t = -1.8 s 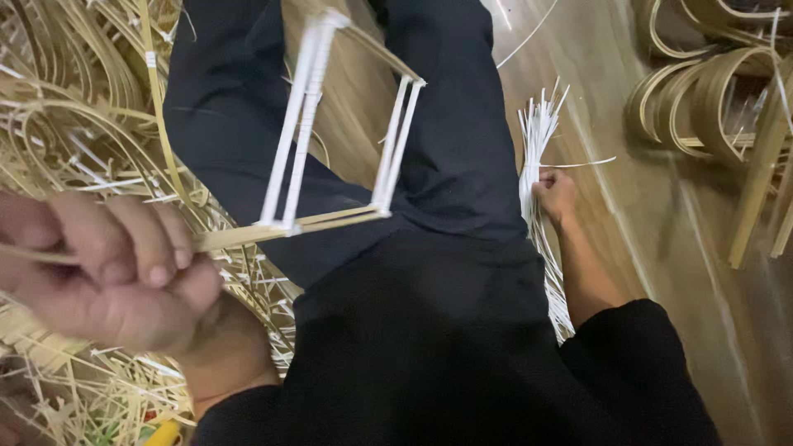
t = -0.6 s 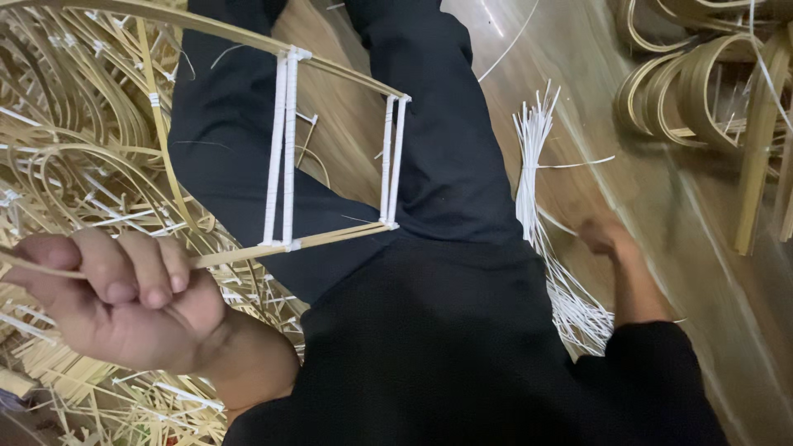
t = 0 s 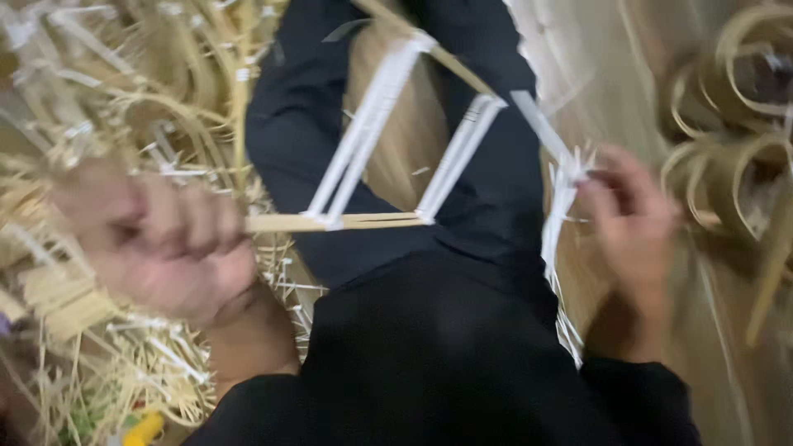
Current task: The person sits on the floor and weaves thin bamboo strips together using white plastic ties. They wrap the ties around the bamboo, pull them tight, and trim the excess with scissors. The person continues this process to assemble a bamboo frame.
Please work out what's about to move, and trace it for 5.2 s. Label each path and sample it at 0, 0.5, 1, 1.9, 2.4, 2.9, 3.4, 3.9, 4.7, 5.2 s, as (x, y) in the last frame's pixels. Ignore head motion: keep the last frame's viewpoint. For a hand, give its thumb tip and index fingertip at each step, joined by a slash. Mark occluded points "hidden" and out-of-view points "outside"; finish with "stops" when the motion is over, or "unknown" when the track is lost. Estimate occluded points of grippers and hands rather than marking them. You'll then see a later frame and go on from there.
U-shaped bamboo frame with white crossbars: (347, 124) (367, 144) (380, 166) (359, 149) (373, 110) (381, 109) (386, 141) (391, 141) (501, 226) (449, 169)
white plastic tie: (545, 133) (375, 143) (368, 169) (389, 151) (466, 224) (403, 202) (420, 196) (437, 203) (466, 199) (435, 130)
left hand: (66, 215)/(136, 226) (170, 153)/(206, 175) (225, 148)/(256, 164) (155, 158)/(202, 181) (336, 209)/(343, 208) (337, 177)/(339, 187) (374, 182)/(381, 188) (417, 189)/(408, 197) (476, 249)/(476, 254) (450, 183)/(463, 183)
right hand: (589, 184)/(599, 153) (362, 240)/(344, 193) (372, 221)/(354, 212) (401, 208)/(376, 188) (544, 273)/(505, 295) (464, 223)/(460, 253) (437, 215)/(427, 216) (449, 218)/(458, 247) (453, 168)/(429, 171) (437, 158)/(425, 106)

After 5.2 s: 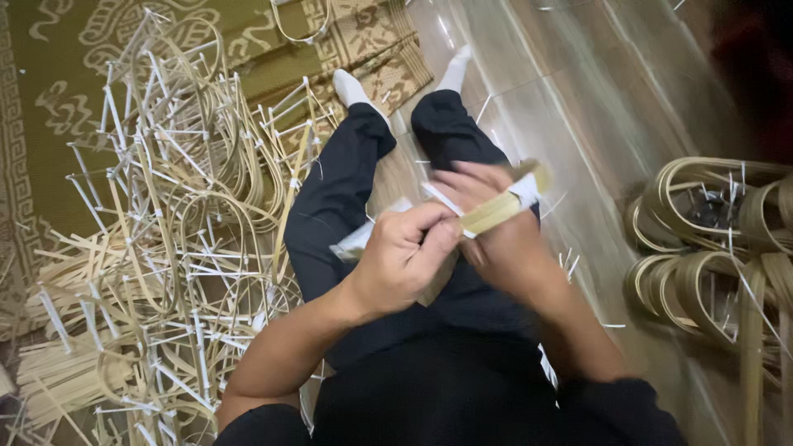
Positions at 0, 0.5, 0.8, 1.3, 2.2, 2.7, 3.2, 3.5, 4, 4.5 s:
U-shaped bamboo frame with white crossbars: (452, 221) (430, 207) (443, 186) (443, 188) (430, 189) (487, 257) (449, 210) (434, 182) (351, 146) (349, 149)
white plastic tie: (444, 201) (463, 196) (441, 248) (392, 289) (453, 233) (481, 237) (457, 217) (458, 240) (440, 345) (427, 336)
left hand: (453, 226)/(461, 232) (490, 257)/(476, 257) (447, 190)/(444, 201) (468, 222)/(456, 230) (446, 216)/(445, 226) (475, 277)/(482, 285) (477, 248)/(491, 241) (498, 257)/(506, 251) (458, 221)/(462, 205) (462, 232)/(462, 216)
right hand: (444, 221)/(437, 189) (469, 246)/(465, 235) (472, 260)/(465, 251) (476, 233)/(470, 227) (452, 246)/(458, 226) (465, 201)/(459, 201) (495, 235)/(490, 203) (493, 230)/(501, 188) (493, 221)/(507, 188) (484, 235)/(482, 235)

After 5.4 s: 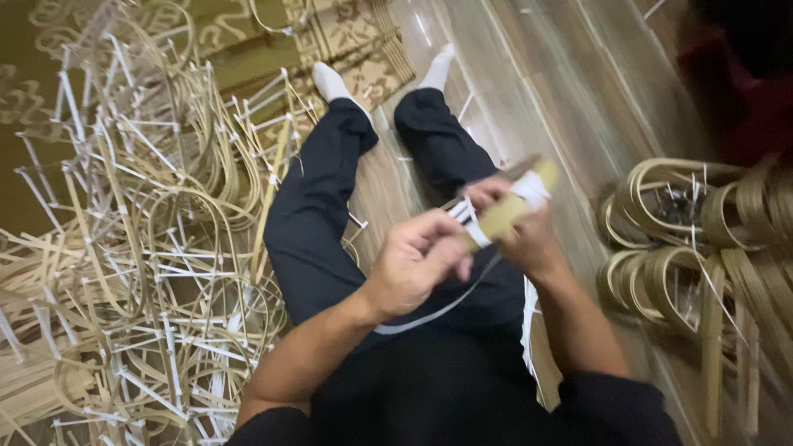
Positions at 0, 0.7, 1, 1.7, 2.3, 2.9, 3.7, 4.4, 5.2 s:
U-shaped bamboo frame with white crossbars: (489, 213) (432, 204) (427, 191) (461, 194) (457, 195) (449, 201) (463, 209) (485, 231) (444, 207)
white plastic tie: (440, 310) (448, 203) (451, 214) (436, 216) (466, 229) (473, 269) (468, 218) (453, 218) (460, 224)
left hand: (457, 246)/(465, 247) (459, 225)/(471, 220) (479, 238)/(490, 225) (450, 201)/(445, 216) (449, 215)/(442, 228) (433, 247)/(430, 251) (439, 231)/(444, 234) (465, 243)/(473, 253) (467, 231)/(475, 220)
right hand: (479, 197)/(468, 193) (501, 242)/(499, 213) (480, 229)/(483, 195) (471, 237)/(486, 234) (473, 242)/(476, 214) (488, 207)/(481, 199) (472, 242)/(464, 255) (444, 208)/(441, 193) (473, 246)/(477, 207)

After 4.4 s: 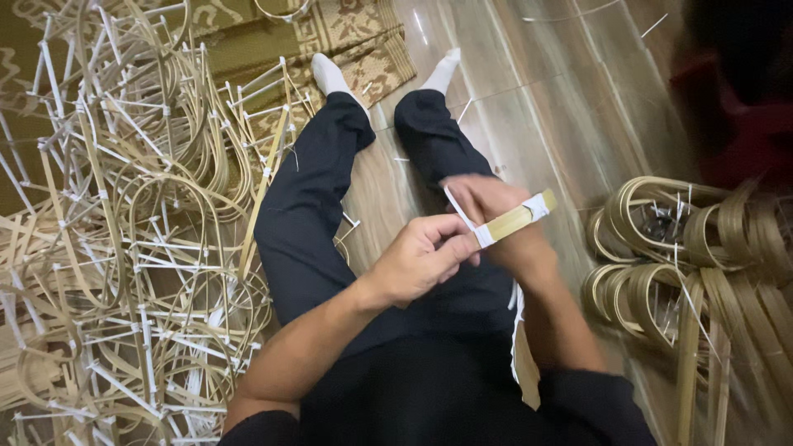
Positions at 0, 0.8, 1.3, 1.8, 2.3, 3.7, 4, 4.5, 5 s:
U-shaped bamboo frame with white crossbars: (496, 229) (454, 202) (438, 211) (415, 202) (316, 198) (365, 321) stops
white plastic tie: (462, 213) (474, 222) (448, 195) (409, 207) (270, 115) (317, 228) (265, 256) (337, 242) (336, 241)
left hand: (474, 240)/(481, 251) (477, 228)/(485, 218) (416, 200)/(420, 216) (384, 205)/(374, 198) (217, 116)/(238, 120) (209, 225)/(235, 214) (96, 275)/(130, 262) (406, 241)/(407, 237) (399, 234)/(404, 225)
right hand: (454, 202)/(452, 187) (485, 244)/(494, 205) (485, 220)/(503, 193) (438, 205)/(457, 181) (578, 195)/(575, 182) (417, 224)/(410, 209) (412, 224)/(404, 209) (415, 225)/(408, 211) (415, 227)/(408, 215)

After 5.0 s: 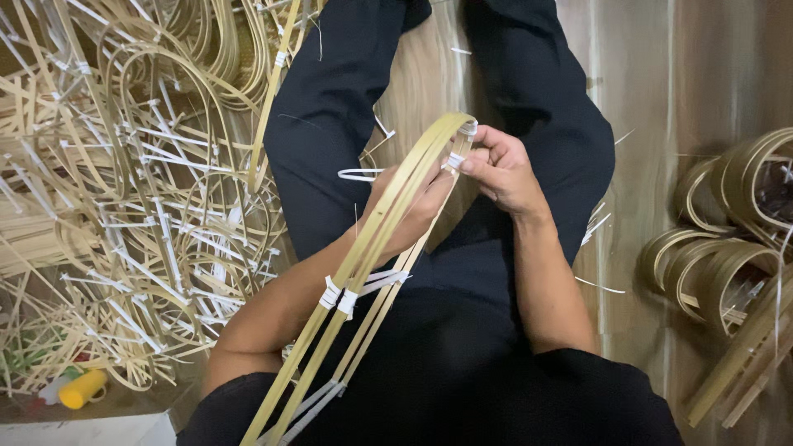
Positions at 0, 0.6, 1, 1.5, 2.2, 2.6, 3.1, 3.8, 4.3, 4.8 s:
U-shaped bamboo frame with white crossbars: (374, 266) (372, 267) (374, 263) (376, 268) (385, 266) (386, 270) (366, 168) (376, 178) (457, 212) (454, 234)
white plastic tie: (354, 175) (354, 155) (349, 155) (343, 185) (432, 80) (349, 115) (323, 139) (363, 138) (358, 180) (383, 182)
left hand: (440, 177)/(448, 168) (443, 172)/(445, 165) (455, 169)/(453, 152) (468, 151)/(463, 130) (451, 143)/(449, 126) (461, 161)/(459, 143) (361, 76)/(355, 82) (400, 72)/(387, 50) (438, 144)/(433, 129) (415, 161)/(415, 153)
right hand: (464, 162)/(458, 141) (460, 159)/(455, 137) (459, 160)/(454, 134) (461, 156)/(456, 139) (463, 160)/(457, 130) (465, 164)/(457, 130) (487, 111)/(483, 73) (449, 158)/(444, 146) (436, 124)/(425, 111) (446, 114)/(434, 117)

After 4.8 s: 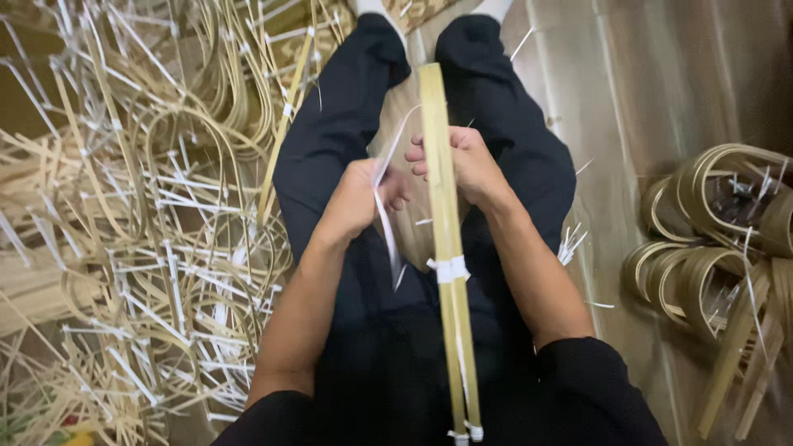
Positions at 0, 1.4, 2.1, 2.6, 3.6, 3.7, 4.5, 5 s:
U-shaped bamboo frame with white crossbars: (446, 242) (463, 223) (465, 214) (459, 211) (447, 205) (446, 206) (442, 225) (442, 225)
white plastic tie: (379, 198) (443, 325) (443, 311) (442, 314) (437, 329) (432, 331) (394, 288) (372, 292)
black scissors: hidden hidden (518, 296) (544, 307) (564, 345) (560, 343) (579, 309) (573, 306)
left hand: (405, 176)/(405, 173) (508, 350)/(504, 333) (508, 306)/(508, 300) (506, 305)/(506, 299) (500, 312)/(505, 307) (499, 313)/(503, 308) (478, 292)/(477, 289) (468, 264)/(468, 258)
right hand: (427, 138)/(418, 142) (590, 282)/(592, 277) (518, 310)/(523, 307) (537, 315)/(551, 310) (526, 369)/(523, 374) (519, 361)/(522, 371) (554, 297)/(559, 305) (554, 287)/(562, 283)

